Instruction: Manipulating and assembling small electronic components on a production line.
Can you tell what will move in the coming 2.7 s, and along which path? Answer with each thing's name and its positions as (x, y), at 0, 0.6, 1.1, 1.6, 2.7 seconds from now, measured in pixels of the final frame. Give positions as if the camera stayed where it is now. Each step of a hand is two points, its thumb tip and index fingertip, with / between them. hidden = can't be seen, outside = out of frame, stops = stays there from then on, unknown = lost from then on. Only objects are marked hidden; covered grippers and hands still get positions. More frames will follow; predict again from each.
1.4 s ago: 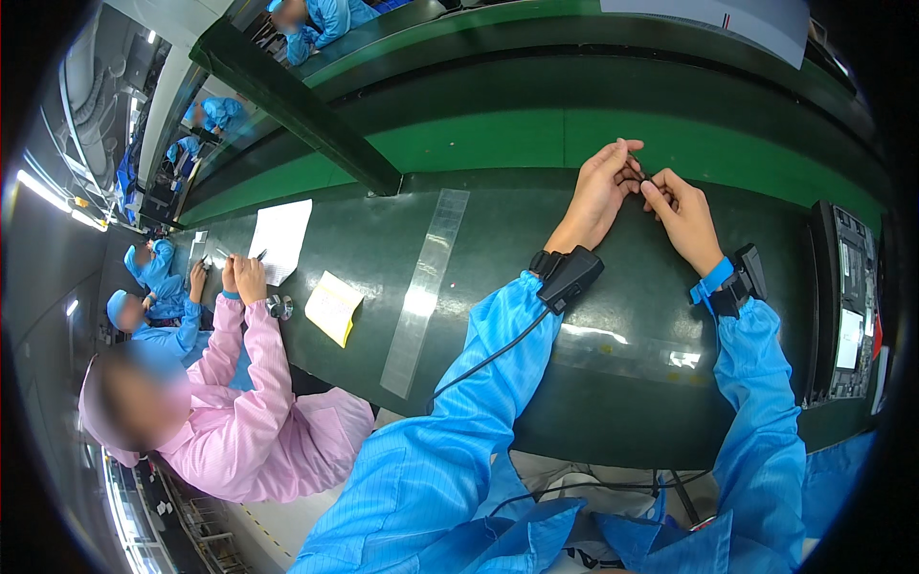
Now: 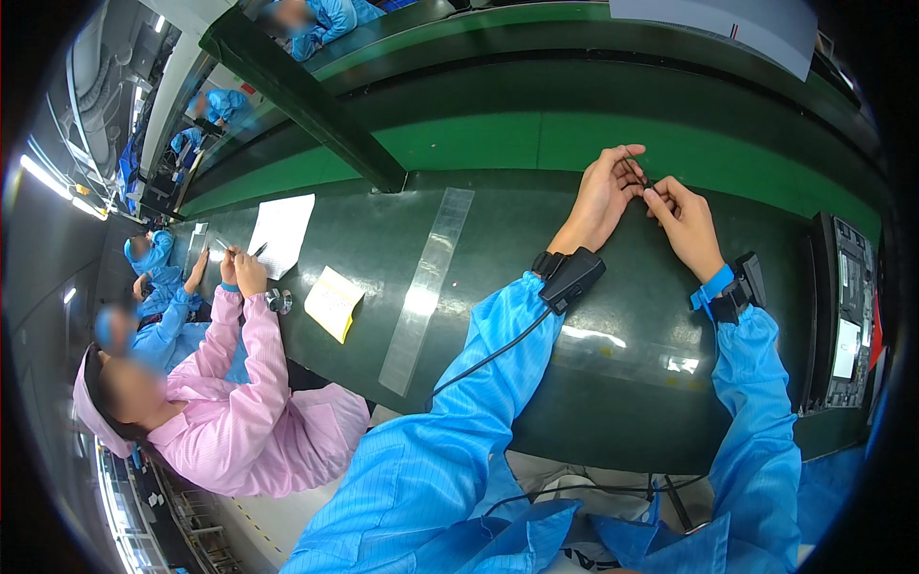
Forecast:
left hand: (618, 146)/(641, 151) (621, 146)/(641, 150) (619, 146)/(641, 151) (615, 148)/(640, 151) (590, 143)/(614, 132)

